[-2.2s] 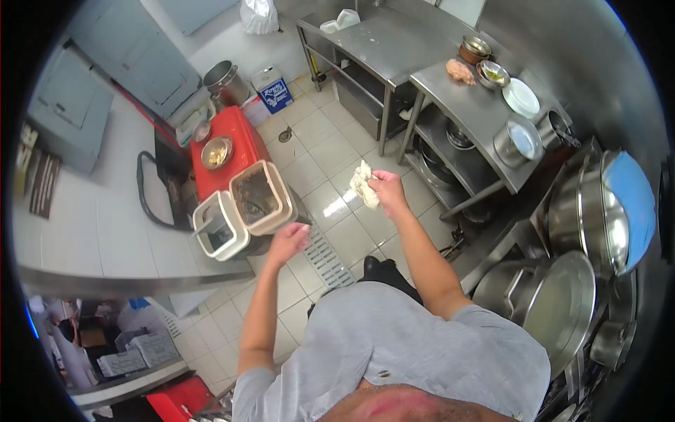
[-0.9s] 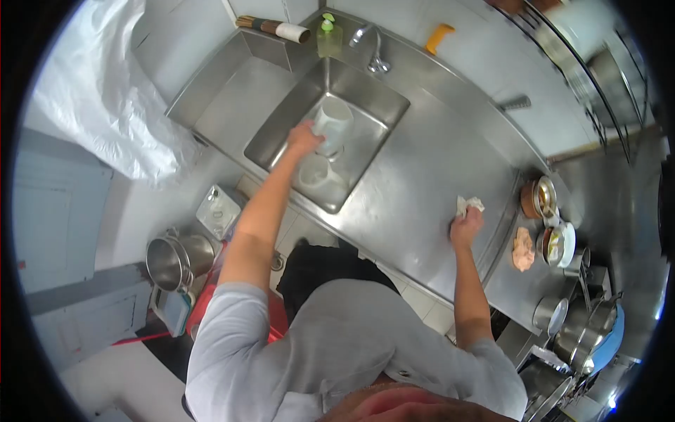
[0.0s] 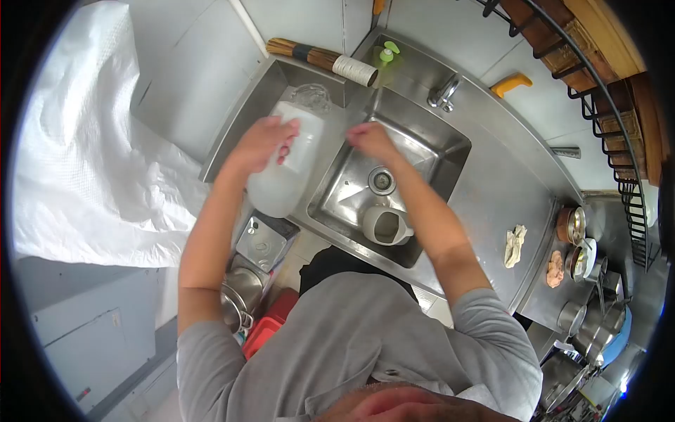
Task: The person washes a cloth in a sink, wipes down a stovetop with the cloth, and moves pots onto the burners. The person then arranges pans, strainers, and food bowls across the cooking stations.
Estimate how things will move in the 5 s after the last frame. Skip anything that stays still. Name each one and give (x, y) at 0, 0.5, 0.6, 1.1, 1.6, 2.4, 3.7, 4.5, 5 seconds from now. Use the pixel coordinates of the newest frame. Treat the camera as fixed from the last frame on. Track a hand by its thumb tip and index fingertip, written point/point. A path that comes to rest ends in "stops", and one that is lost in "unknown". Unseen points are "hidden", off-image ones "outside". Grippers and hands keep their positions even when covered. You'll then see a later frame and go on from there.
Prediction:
off-white cloth: (515, 246) (515, 246) (515, 246) (515, 246) (515, 246) (515, 246) (520, 242) (395, 139) (422, 160)
white cut-open plastic jug: (285, 160) (240, 201) (239, 199) (227, 181) (205, 97) (233, 50) stops
white cut-open plastic jug: (386, 226) (386, 226) (386, 226) (386, 226) (386, 226) (386, 226) (391, 227) (283, 124) (287, 124)
left hand: (299, 122)/(292, 135) (248, 142)/(241, 162) (245, 142)/(237, 162) (212, 137)/(211, 156) (174, 59)/(168, 78) (269, 81)/(257, 69) (381, 226)/(376, 216) (250, 117)/(248, 121) (406, 154)/(403, 146)
right hand: (350, 136)/(351, 136) (277, 134)/(275, 135) (274, 134)/(274, 135) (276, 151)/(281, 123) (391, 125)/(390, 123) (448, 118)/(452, 109) (501, 228)/(516, 220) (410, 128)/(409, 132) (420, 118)/(421, 119)

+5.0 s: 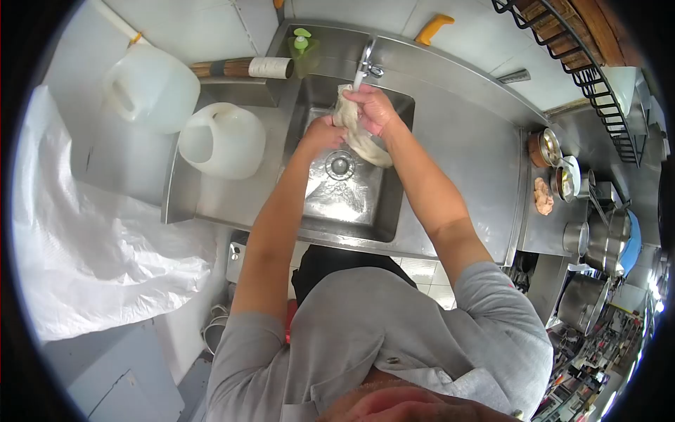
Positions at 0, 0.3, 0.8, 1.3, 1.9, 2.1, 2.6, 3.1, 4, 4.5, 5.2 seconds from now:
off-white cloth: (356, 129) (364, 116) (384, 129) (349, 126) (347, 114) (347, 117) (348, 125) (355, 118) (367, 108) (370, 110) (370, 113)
left hand: (347, 130)/(342, 123) (348, 113)/(349, 111) (343, 124)/(344, 125) (349, 102)/(348, 102) (341, 99)/(348, 106) (332, 93)/(348, 93) (338, 90)/(356, 96) (339, 98)/(359, 110) (362, 109)/(359, 100) (361, 106)/(359, 97) (366, 109)/(360, 103)
right hand: (345, 90)/(346, 90) (381, 94)/(384, 93) (406, 99)/(414, 99) (380, 104)/(380, 108) (352, 83)/(343, 89) (339, 104)/(343, 97) (344, 85)/(350, 88) (344, 100)/(344, 107) (476, 244)/(502, 227) (425, 204)/(447, 179) (369, 103)/(358, 103)

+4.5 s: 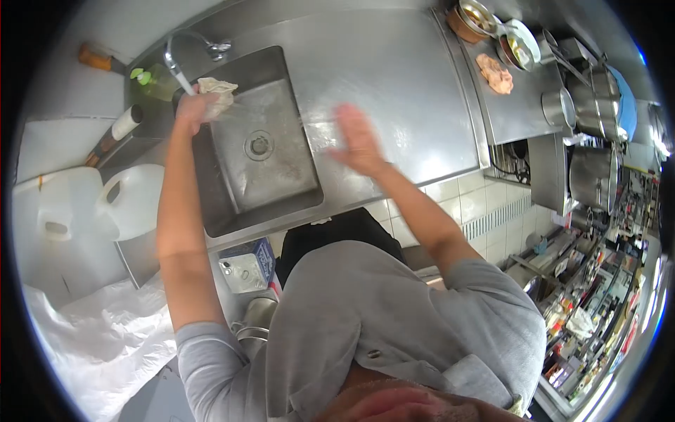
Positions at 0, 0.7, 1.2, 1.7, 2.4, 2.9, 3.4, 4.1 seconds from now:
off-white cloth: (216, 95) (222, 98) hidden hidden (209, 128) hidden hidden (220, 137)
left hand: (216, 94)/(214, 85) (216, 96)/(213, 92) (186, 95)/(202, 87) (174, 96)/(193, 88) (197, 115)/(212, 111) (199, 112)/(208, 104) (188, 105)/(201, 96) (202, 121)/(222, 124)
right hand: (330, 149)/(338, 111) (221, 86)/(219, 89) (192, 94)/(197, 91) (181, 120)/(178, 100) (199, 117)/(201, 114) (190, 123)/(201, 121) (178, 131)/(179, 116) (202, 116)/(207, 116)

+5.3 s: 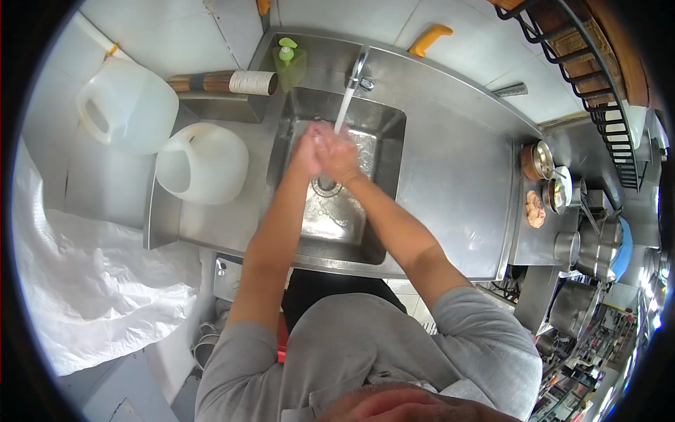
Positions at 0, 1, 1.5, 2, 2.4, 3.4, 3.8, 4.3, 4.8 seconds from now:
off-white cloth: hidden hidden hidden hidden hidden (341, 170) (388, 191) (435, 254) (444, 336)
white cut-open plastic jug: (201, 164) (201, 164) (201, 164) (201, 164) (201, 164) (201, 164) (205, 162) (216, 195) (320, 182)
left hand: (313, 120)/(331, 125) (317, 123)/(338, 128) (312, 130)/(321, 130) (303, 124)/(327, 123) (313, 114)/(332, 119) (286, 169)/(274, 153) (204, 158)/(190, 113) (202, 243)/(211, 209) (317, 174)/(299, 188)
right hand: (320, 138)/(322, 129) (321, 140)/(321, 132) (308, 132)/(314, 122) (296, 134)/(304, 127) (317, 130)/(321, 129) (334, 139)/(337, 148) (389, 181)/(382, 177) (441, 247)/(438, 238) (455, 334)/(454, 326)

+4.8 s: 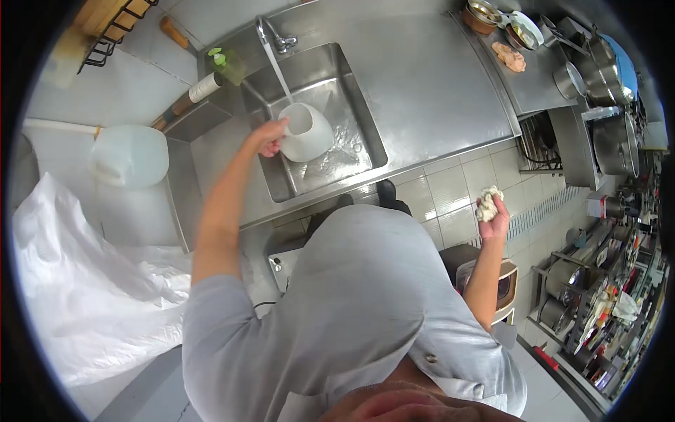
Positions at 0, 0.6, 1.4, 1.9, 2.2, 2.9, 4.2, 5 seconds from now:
off-white cloth: (487, 204) (507, 256) (584, 229) (604, 234) (612, 245) (630, 232) (626, 188) (640, 168)
left hand: (287, 118)/(282, 139) (307, 101)/(298, 113) (585, 234)/(575, 230) (608, 230)/(604, 227) (614, 246)/(614, 245) (633, 227)/(632, 223) (623, 186)/(621, 182) (644, 173)/(642, 169)
right hand: (497, 195)/(492, 189) (525, 249)/(518, 250) (593, 231)/(590, 233) (608, 240)/(607, 240) (608, 249)/(607, 248) (630, 240)/(631, 240) (630, 192)/(629, 192) (637, 163)/(636, 162)

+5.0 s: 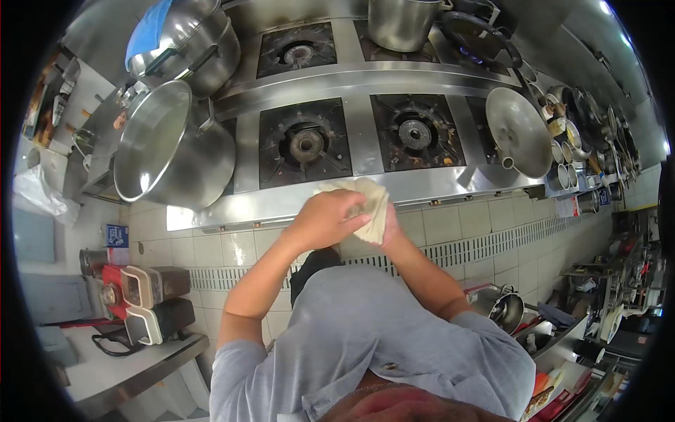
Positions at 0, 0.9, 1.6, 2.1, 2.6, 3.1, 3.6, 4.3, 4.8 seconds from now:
off-white cloth: (364, 206) (349, 47) (344, 45) (341, 25) (319, 65) (251, 76) (358, 57) outside (359, 9)
left hand: (363, 219)/(358, 203) (264, 180)/(269, 186) (263, 155)/(267, 161) (263, 160)/(268, 165) (260, 165)/(267, 171) (259, 171)/(266, 176) (261, 161)/(266, 165) (254, 170)/(264, 179) (256, 183)/(267, 189)
right hand: (371, 189)/(350, 185) (334, 56)/(339, 44) (338, 59)/(339, 48) (331, 28)/(335, 19) (316, 79)/(309, 69) (253, 88)/(245, 78) (356, 69)/(353, 58) (282, 5)/outside (346, 0)/(357, 2)

